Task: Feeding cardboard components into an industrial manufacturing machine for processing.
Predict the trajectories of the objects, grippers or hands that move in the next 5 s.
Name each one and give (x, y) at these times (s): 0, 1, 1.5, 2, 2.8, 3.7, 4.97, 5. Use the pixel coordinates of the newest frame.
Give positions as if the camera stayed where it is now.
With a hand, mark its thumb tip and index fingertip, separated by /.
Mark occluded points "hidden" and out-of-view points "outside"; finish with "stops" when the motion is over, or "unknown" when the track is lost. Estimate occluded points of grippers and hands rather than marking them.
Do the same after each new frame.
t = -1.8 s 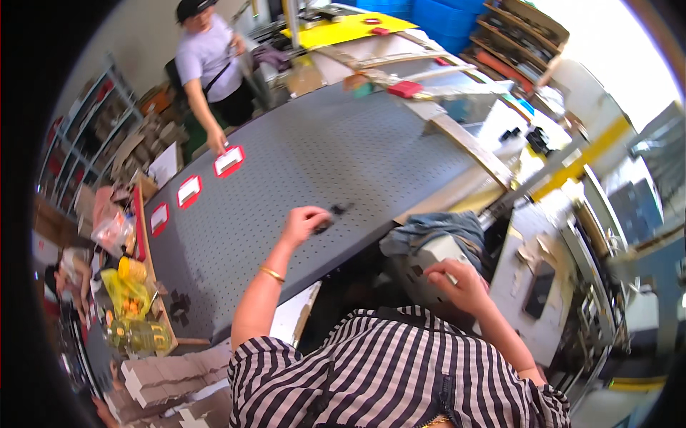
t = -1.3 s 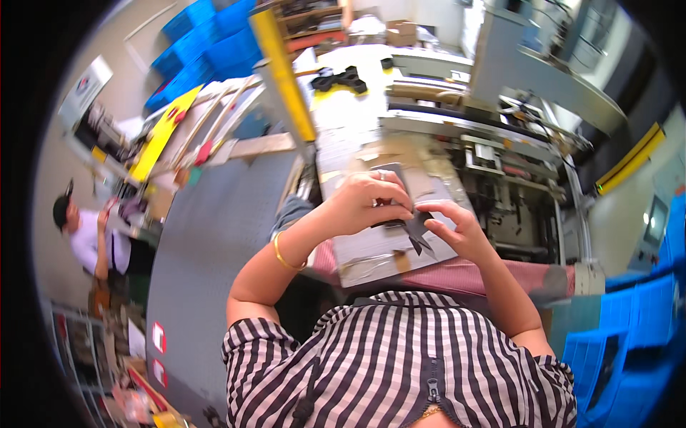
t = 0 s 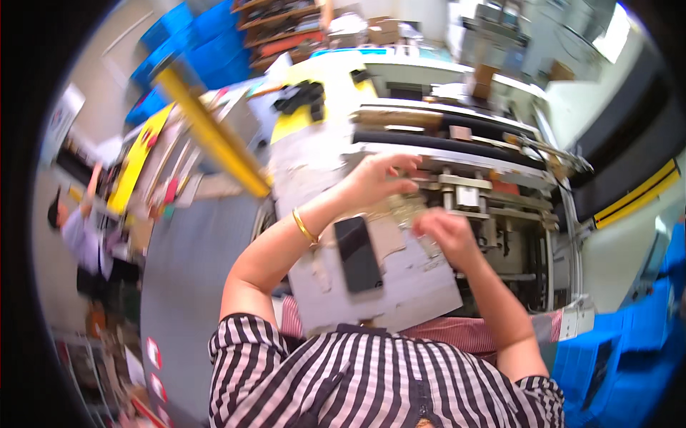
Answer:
black cross-shaped cardboard blank: hidden (211, 414) (210, 410) (192, 327) (474, 172) hidden hidden hidden
black cross-shaped cardboard blank: hidden outside outside outside outside outside (198, 363) (209, 370)
left hand: (413, 187)/(419, 162) (219, 420)/(215, 418) (214, 411)/(213, 411) (204, 316)/(205, 314) (448, 174)/(449, 155) (255, 233)/(258, 229) (236, 325)/(234, 319) (252, 326)/(249, 318)
right hand: (424, 227)/(417, 226) (222, 356)/(215, 351) (266, 356)/(262, 347) (244, 321)/(236, 306) (469, 178)/(473, 151) (350, 310)/(341, 304) (271, 325)/(257, 309) (284, 319)/(268, 300)

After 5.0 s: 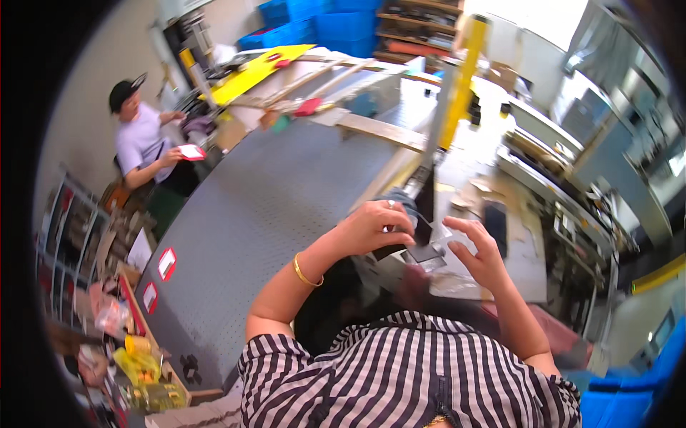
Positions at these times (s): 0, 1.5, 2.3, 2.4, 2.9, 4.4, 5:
black cross-shaped cardboard blank: (191, 369) (191, 369) (191, 369) (180, 306) (225, 238) (563, 166) hidden
left hand: (410, 242)/(409, 233) (578, 176)/(584, 149) (218, 335)/(210, 334) (215, 349)/(206, 346) (229, 284)/(232, 288) (590, 158)/(590, 138) (434, 183)/(436, 180)
right hand: (451, 244)/(448, 221) (610, 184)/(608, 179) (500, 240)/(527, 223) (503, 239)/(529, 222) (493, 241)/(521, 223) (601, 165)/(604, 156) (499, 275)/(491, 269)

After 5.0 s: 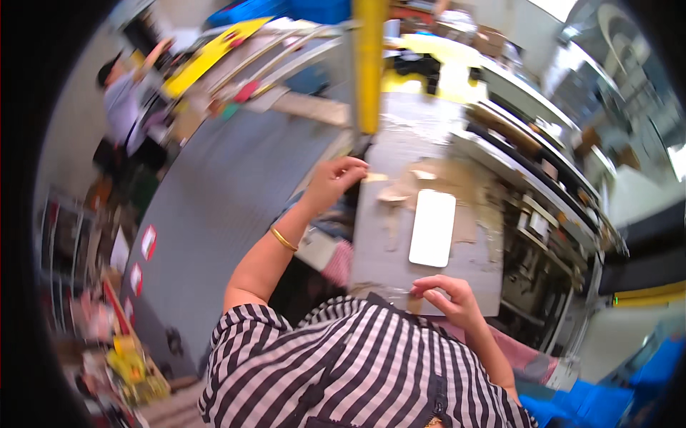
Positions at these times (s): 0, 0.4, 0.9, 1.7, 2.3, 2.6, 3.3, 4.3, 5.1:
black cross-shaped cardboard blank: (175, 341) (175, 341) (162, 330) (170, 319) (237, 227) (441, 275) (562, 155) hidden hidden
black cross-shaped cardboard blank: hidden hidden (162, 351) (162, 351) (162, 351) (162, 351) (162, 351) (162, 351) (185, 257)
left hand: (359, 174)/(363, 170) (200, 303)/(199, 304) (188, 340)/(185, 339) (192, 329)/(187, 324) (257, 218)/(256, 216) (433, 260)/(439, 252) (570, 147)/(574, 125) (193, 286)/(192, 285) (216, 248)/(219, 250)
right hand: (426, 292)/(418, 283) (316, 276)/(310, 269) (245, 281)/(238, 271) (276, 294)/(270, 283) (316, 241)/(312, 218) (445, 275)/(451, 250) (584, 161)/(585, 149) (301, 283)/(296, 274) (266, 281)/(258, 268)

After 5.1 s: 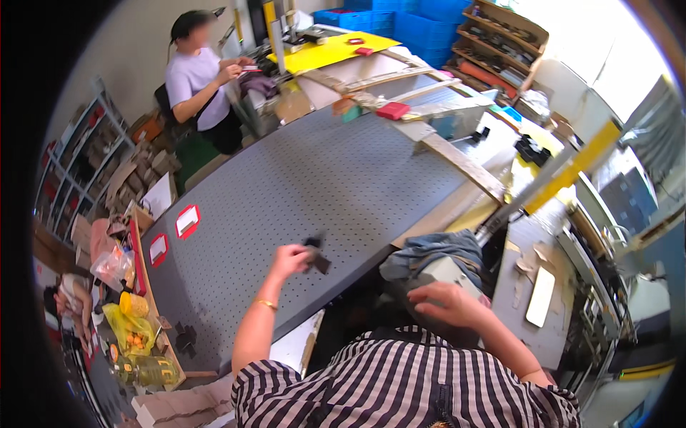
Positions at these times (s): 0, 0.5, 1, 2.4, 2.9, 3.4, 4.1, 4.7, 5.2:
black cross-shaped cardboard blank: (314, 256) (579, 352) (618, 324) hidden hidden hidden hidden hidden hidden
black cross-shaped cardboard blank: (185, 339) (185, 339) (185, 339) (185, 339) (200, 300) (447, 282) (574, 313) (601, 243) hidden
left hand: (310, 252)/(310, 255) (541, 334)/(545, 330) (577, 314)/(587, 305) (233, 295)/(226, 293) (218, 322)/(217, 323) (445, 264)/(446, 261) (571, 318)/(580, 311) (625, 248)/(635, 228) (523, 250)/(524, 244)
right hand: (420, 310)/(412, 296) (549, 343)/(552, 324) (587, 323)/(598, 307) (465, 278)/(462, 269) (449, 253)/(449, 251) (512, 291)/(513, 275) (582, 325)/(596, 305) (628, 255)/(636, 241) (523, 344)/(524, 332)

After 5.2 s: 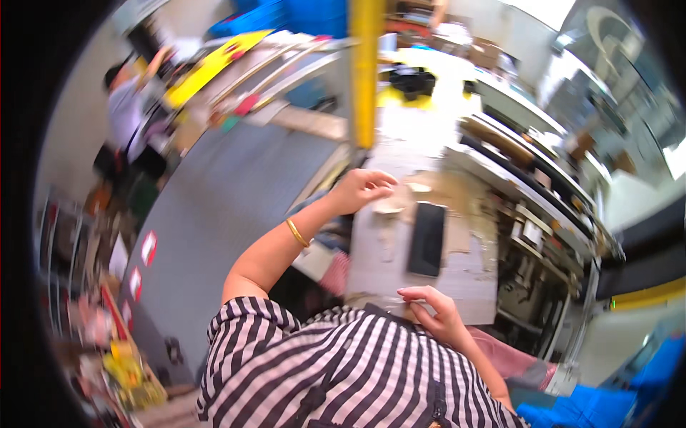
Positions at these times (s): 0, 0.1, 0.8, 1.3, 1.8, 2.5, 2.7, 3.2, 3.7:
black cross-shaped cardboard blank: (174, 351) (174, 351) (179, 342) (221, 253) (467, 321) (563, 171) (571, 158) hidden hidden
left hand: (389, 192)/(393, 184) (305, 191)/(309, 189) (189, 352)/(185, 348) (239, 243)/(240, 239) (452, 306)/(460, 299) (556, 156)/(559, 132) (566, 146)/(575, 120) (384, 190)/(388, 186) (191, 330)/(184, 330)
right hand: (414, 307)/(406, 293) (384, 314)/(376, 301) (233, 300)/(230, 297) (291, 268)/(280, 248) (466, 307)/(470, 284) (570, 165)/(575, 153) (577, 152)/(587, 135) (405, 312)/(397, 302) (271, 295)/(265, 293)

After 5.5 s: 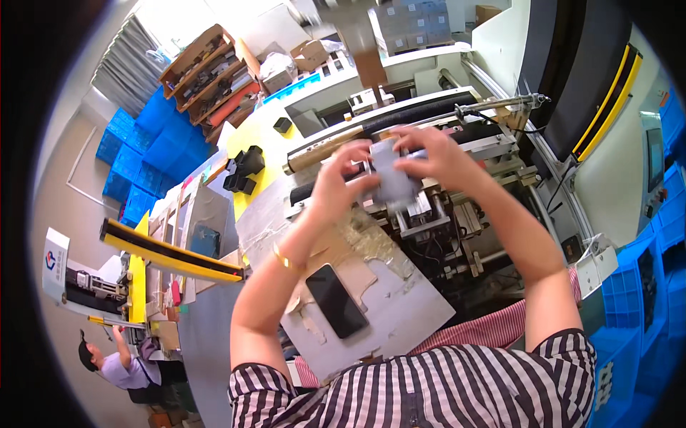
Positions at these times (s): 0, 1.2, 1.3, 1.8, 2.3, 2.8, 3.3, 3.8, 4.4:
black cross-shaped cardboard blank: outside outside outside outside (255, 407) (377, 336) (389, 118) hidden hidden
left hand: (374, 178)/(371, 150) outside outside outside (273, 387)/(268, 380) (369, 324)/(369, 306) (368, 113)/(354, 88) (359, 213)/(352, 180) outside
right hand: (400, 166)/(395, 134) (298, 408)/(292, 402) (285, 415)/(280, 410) (280, 427)/(272, 422) (290, 376)/(271, 366) (398, 311)/(390, 276) (393, 102)/(392, 81) (369, 245)/(366, 246) (288, 407)/(283, 405)

